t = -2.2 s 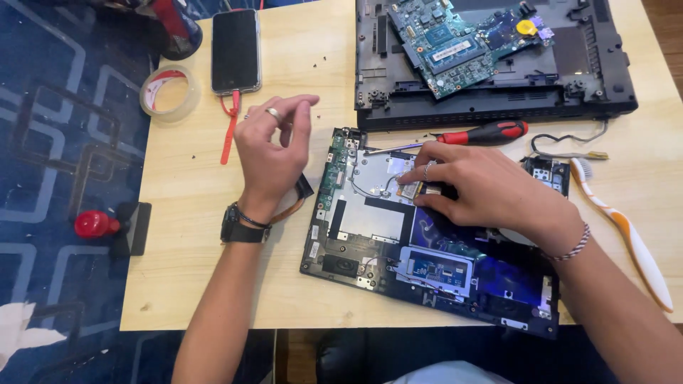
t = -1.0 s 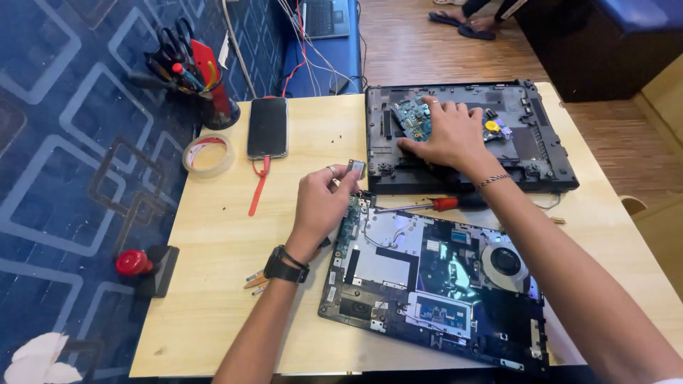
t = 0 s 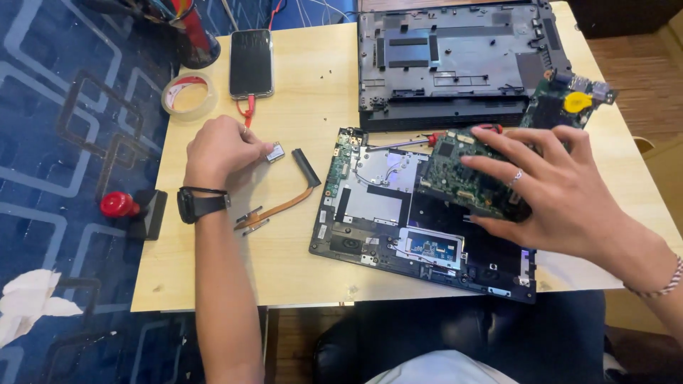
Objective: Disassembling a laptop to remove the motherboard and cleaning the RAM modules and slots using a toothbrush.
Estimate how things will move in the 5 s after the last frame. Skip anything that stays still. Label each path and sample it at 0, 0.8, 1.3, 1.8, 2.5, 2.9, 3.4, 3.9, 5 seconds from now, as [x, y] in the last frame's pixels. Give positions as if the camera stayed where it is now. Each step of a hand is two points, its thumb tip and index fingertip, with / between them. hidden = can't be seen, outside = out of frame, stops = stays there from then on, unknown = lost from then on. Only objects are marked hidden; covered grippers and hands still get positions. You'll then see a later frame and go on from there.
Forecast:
green laptop motherboard: [507, 165] outside outside outside [503, 161] [455, 154] [462, 143] [465, 178] [450, 152]
white and orange toothbrush: [582, 210] [582, 210] [582, 210] [582, 210] [582, 210] [579, 199] [591, 189] [604, 183] [582, 188]
blue RAM module with white label: hidden hidden hidden hidden hidden [459, 174] [473, 161] [485, 201] hidden
left hand: [272, 147]/[257, 160] [329, 132]/[316, 142] [364, 143]/[373, 145] [260, 101]/[265, 107] [449, 191]/[440, 193] [416, 171]/[376, 149] [425, 168]/[405, 158] [359, 139]/[429, 141] [446, 173]/[455, 153]
right hand: [473, 224]/[465, 157] [596, 268]/[623, 211] [583, 244]/[608, 178] outside [447, 227]/[478, 169] [567, 203]/[580, 188] [591, 197]/[582, 186] [526, 184]/[526, 185] [595, 185]/[592, 182]

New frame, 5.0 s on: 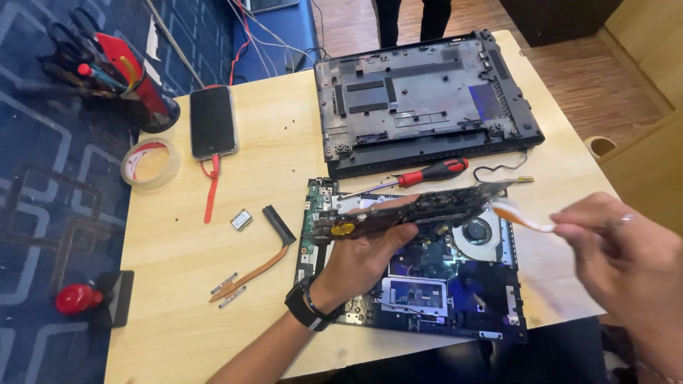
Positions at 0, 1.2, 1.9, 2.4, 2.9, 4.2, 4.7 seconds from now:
green laptop motherboard: [411, 213] [415, 210] [406, 212] [403, 207] [406, 209] [434, 170] [422, 151]
white and orange toothbrush: [546, 227] [513, 244] [513, 253] [508, 255] [468, 247] [590, 184] [513, 121]
blue RAM module with white label: hidden [439, 214] [429, 225] [426, 219] hidden [451, 189] [444, 166]
left hand: [410, 233]/[419, 204] [407, 229]/[413, 193] [404, 228]/[383, 249] [401, 225]/[363, 255] [407, 228]/[372, 257] [436, 176]/[409, 183] [429, 154]/[370, 159]
right hand: [557, 229]/[554, 223] [515, 259]/[510, 267] [523, 256]/[520, 261] [521, 256]/[517, 261] [488, 250]/[486, 253] [602, 197]/[558, 185] [479, 138]/[480, 154]

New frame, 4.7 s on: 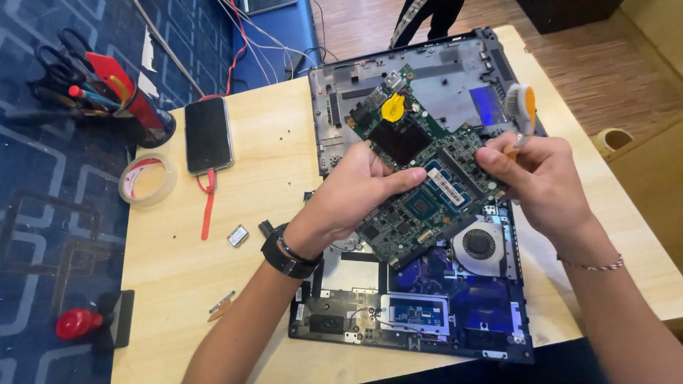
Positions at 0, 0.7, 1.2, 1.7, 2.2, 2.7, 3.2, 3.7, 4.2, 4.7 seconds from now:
green laptop motherboard: [422, 171] [427, 176] [432, 180] [446, 184] [444, 169] [442, 163] [448, 167] [446, 168] [442, 169] [432, 169]
white and orange toothbrush: [520, 137] [532, 153] [548, 166] [581, 171] [534, 228] [522, 217] [489, 224] [487, 224] [550, 206] [585, 167]
blue RAM module with white label: [446, 187] [451, 194] [454, 203] [467, 210] [462, 190] [458, 186] [461, 189] [460, 190] [471, 188] [456, 173]
left hand: [429, 175]/[365, 183] [429, 186]/[387, 182] [435, 191]/[391, 183] [444, 201]/[404, 188] [439, 188]/[395, 191] [440, 191]/[403, 213] [449, 200]/[426, 225] [450, 200]/[433, 220] [449, 194]/[436, 207] [430, 180]/[392, 211]
right hand: [483, 155]/[485, 170] [487, 160]/[484, 174] [493, 168]/[494, 183] [518, 180]/[516, 194] [487, 192]/[505, 170] [476, 178]/[489, 170] [484, 176]/[492, 177] [479, 176]/[490, 176] [530, 165]/[531, 152] [501, 181]/[511, 160]

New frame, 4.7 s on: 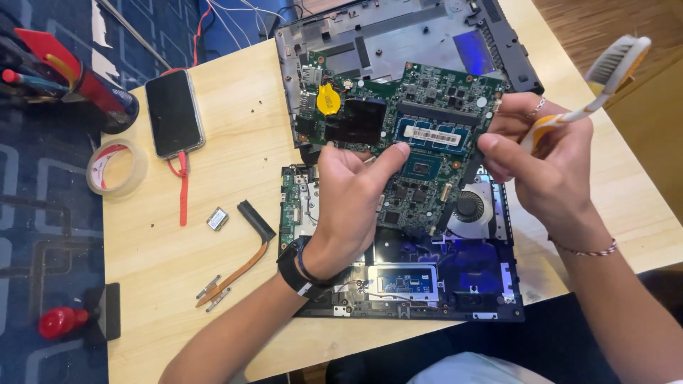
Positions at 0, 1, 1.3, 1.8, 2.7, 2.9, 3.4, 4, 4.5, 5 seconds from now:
green laptop motherboard: [406, 133] [406, 140] [358, 141] [318, 161] [416, 169] [395, 155] [392, 178] [391, 185] [397, 188] [395, 190]
white and orange toothbrush: [571, 115] [562, 121] [528, 121] [416, 199] [378, 185] [365, 180] hidden hidden hidden hidden
blue RAM module with white label: [432, 135] [433, 143] [380, 134] [335, 153] [439, 162] [417, 148] [412, 173] [412, 179] [417, 183] [415, 184]
left hand: [403, 146]/[364, 184] [395, 140]/[363, 200] [342, 138]/[350, 126] [303, 162]/[303, 158] [337, 191]/[273, 134] [357, 166]/[288, 104] [365, 175]/[313, 145] [369, 180]/[315, 157] [374, 184]/[321, 162] [372, 186]/[322, 162]
right hand: [483, 139]/[494, 114] [476, 143]/[496, 119] [497, 138]/[493, 121] [463, 202]/[422, 189] [485, 162]/[481, 137] [466, 153]/[464, 124] [458, 177]/[460, 151] [457, 180]/[460, 155] [456, 181]/[467, 175] [453, 183]/[468, 180]

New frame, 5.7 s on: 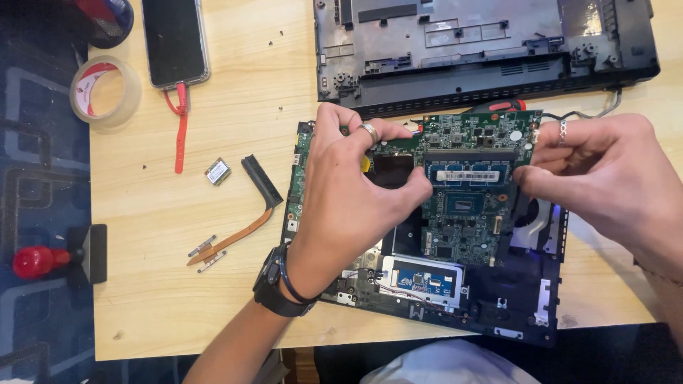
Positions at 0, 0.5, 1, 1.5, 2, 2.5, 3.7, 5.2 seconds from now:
left hand: [420, 173]/[410, 137] [427, 174]/[408, 144] [429, 180]/[406, 145] [425, 181]/[408, 145] [427, 190]/[417, 150] [425, 174]/[416, 136] [421, 174]/[421, 132] [422, 173]/[424, 137]
right hand: [514, 176]/[541, 179] [523, 176]/[568, 183] [522, 182]/[567, 187] [517, 175]/[517, 105] [516, 183]/[523, 122] [520, 174]/[506, 102] [527, 178]/[514, 93] [519, 174]/[523, 100]

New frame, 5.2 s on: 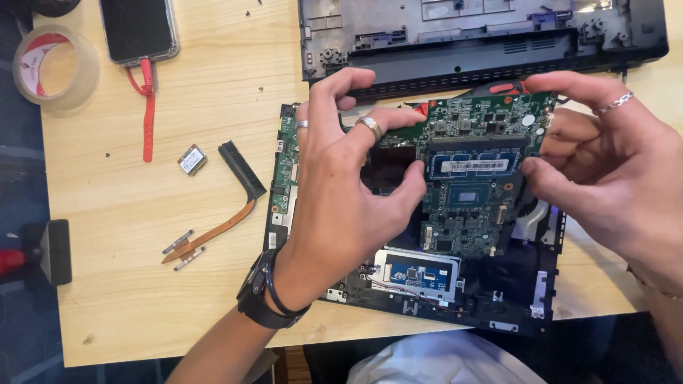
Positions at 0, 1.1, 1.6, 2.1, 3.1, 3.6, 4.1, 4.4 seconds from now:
green laptop motherboard: [443, 169] [443, 169] [446, 169] [445, 167] [433, 166] [432, 170] [428, 168] [434, 173]
blue RAM module with white label: [474, 164] [473, 166] [479, 169] [476, 162] [456, 146] [455, 153] [463, 167] [500, 171]
left hand: [417, 165]/[420, 125] [422, 168]/[418, 117] [413, 165]/[421, 113] [424, 177]/[421, 103] [415, 162]/[415, 135] [412, 158]/[406, 135] [412, 156]/[407, 133] [414, 161]/[408, 139]
right hand: [520, 165]/[527, 84] [523, 172]/[530, 78] [527, 167]/[535, 77] [517, 187]/[551, 58] [484, 156]/[491, 158] [478, 167]/[495, 175] [487, 183]/[495, 180] [523, 185]/[525, 193]

